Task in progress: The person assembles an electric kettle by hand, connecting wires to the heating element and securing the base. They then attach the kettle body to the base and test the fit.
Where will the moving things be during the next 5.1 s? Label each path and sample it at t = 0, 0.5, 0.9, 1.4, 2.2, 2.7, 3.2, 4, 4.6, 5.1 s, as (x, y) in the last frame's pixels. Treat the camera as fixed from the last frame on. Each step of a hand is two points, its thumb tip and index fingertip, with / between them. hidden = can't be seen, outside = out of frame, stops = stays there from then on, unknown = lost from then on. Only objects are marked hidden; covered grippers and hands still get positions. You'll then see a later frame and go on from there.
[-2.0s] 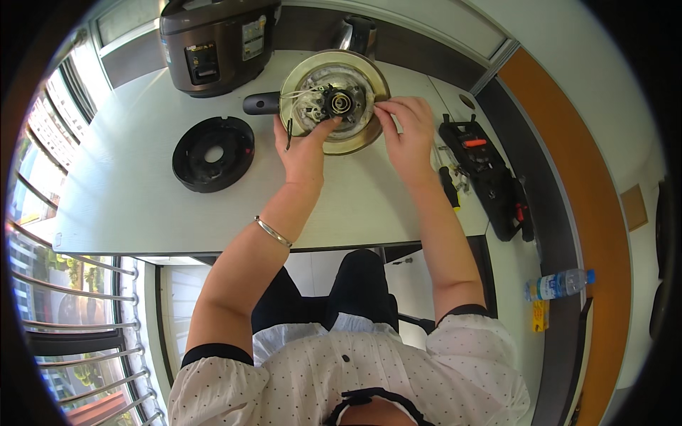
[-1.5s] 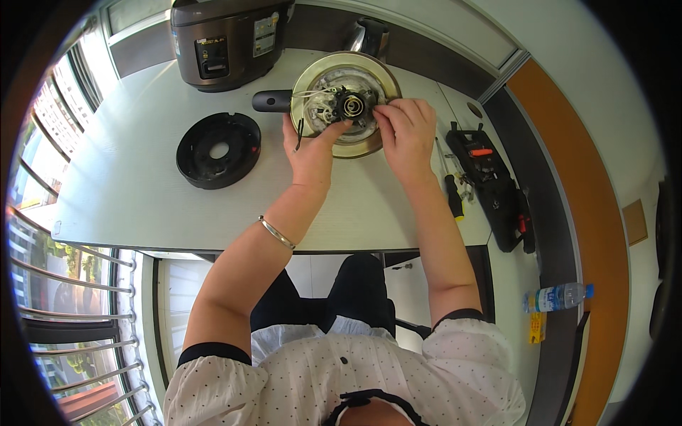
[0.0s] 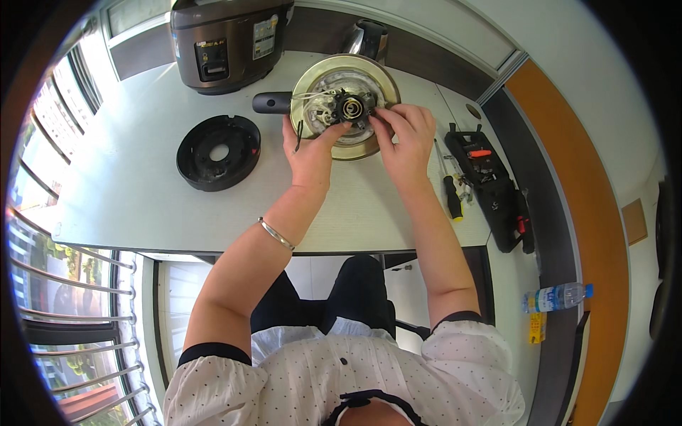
right hand: (376, 121)/(380, 113) (373, 126)/(376, 112) (370, 128)/(377, 114) (367, 131)/(376, 115) (368, 134)/(378, 117) (368, 135)/(377, 119) (368, 133)/(378, 118) (366, 132)/(376, 116) (368, 131)/(376, 115) (375, 127)/(379, 118)

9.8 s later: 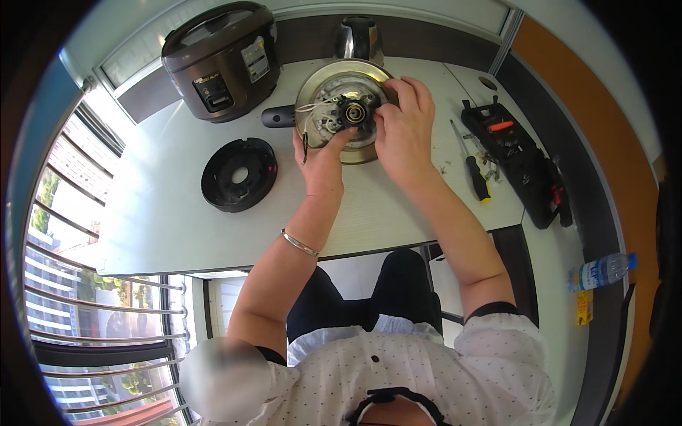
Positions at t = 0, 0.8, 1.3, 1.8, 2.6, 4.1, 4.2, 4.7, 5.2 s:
right hand: (382, 118)/(382, 112) (385, 116)/(385, 110) (386, 114)/(385, 111) (384, 115)/(383, 109) (398, 127)/(381, 110) (398, 136)/(383, 114) stops

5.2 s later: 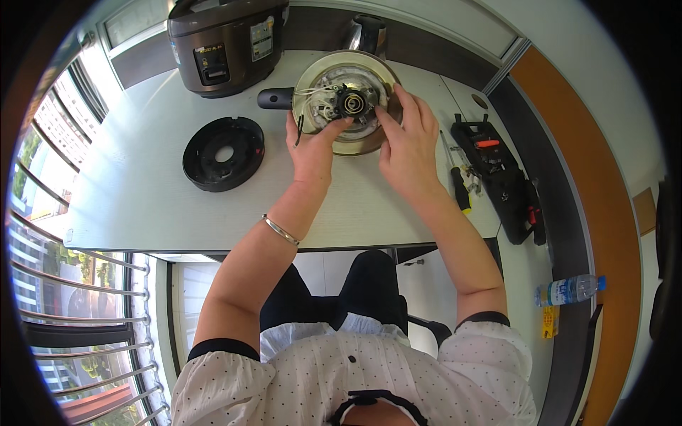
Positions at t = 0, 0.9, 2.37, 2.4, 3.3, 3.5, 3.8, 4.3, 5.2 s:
right hand: (390, 138)/(382, 111) (390, 141)/(383, 112) (384, 120)/(386, 111) (384, 119)/(386, 111) (379, 115)/(383, 112) stops

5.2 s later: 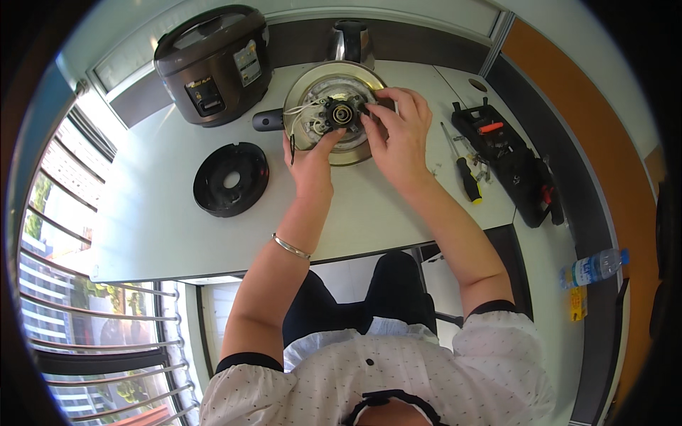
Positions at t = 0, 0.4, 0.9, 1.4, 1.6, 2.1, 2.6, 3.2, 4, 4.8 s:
left hand: (341, 132)/(308, 113) (334, 133)/(307, 114) (328, 134)/(304, 115) (323, 133)/(301, 115) (327, 135)/(303, 116) (340, 138)/(318, 115) (346, 138)/(317, 115) (347, 139)/(319, 114) (341, 135)/(315, 115) (318, 133)/(302, 109)
right hand: (370, 119)/(371, 109) (378, 124)/(379, 113) (373, 128)/(374, 114) (365, 131)/(369, 115) (369, 129)/(374, 117) (376, 130)/(380, 121) (376, 128)/(379, 120) (376, 128)/(379, 122) (378, 119)/(384, 109) (382, 116)/(384, 94)

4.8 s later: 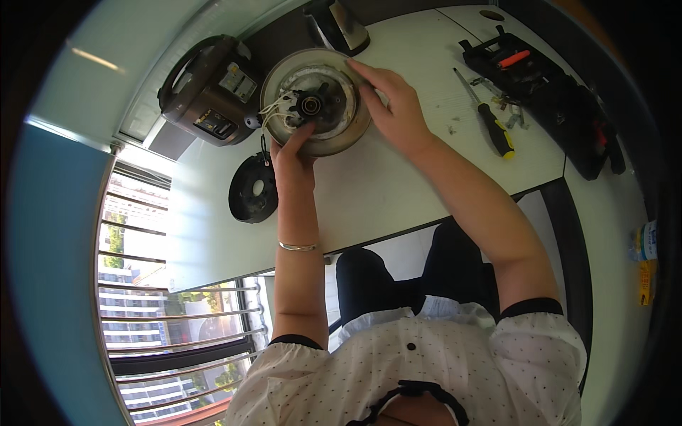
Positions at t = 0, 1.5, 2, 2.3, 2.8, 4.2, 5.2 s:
steel electric kettle with black handle and exposed wiring: (314, 102) (355, 90) (366, 86) (350, 100) (362, 93) (341, 101) (335, 105)
left hand: (309, 127)/(292, 108) (322, 122)/(300, 99) (305, 121)/(301, 105) (286, 131)/(285, 127) (310, 128)/(308, 122) (298, 121)/(287, 122) (301, 127)/(295, 130)
right hand: (363, 88)/(352, 65) (401, 61)/(399, 60) (405, 65)/(404, 64) (390, 69)/(390, 68) (400, 66)/(398, 65) (385, 70)/(386, 68) (370, 80)/(369, 66)

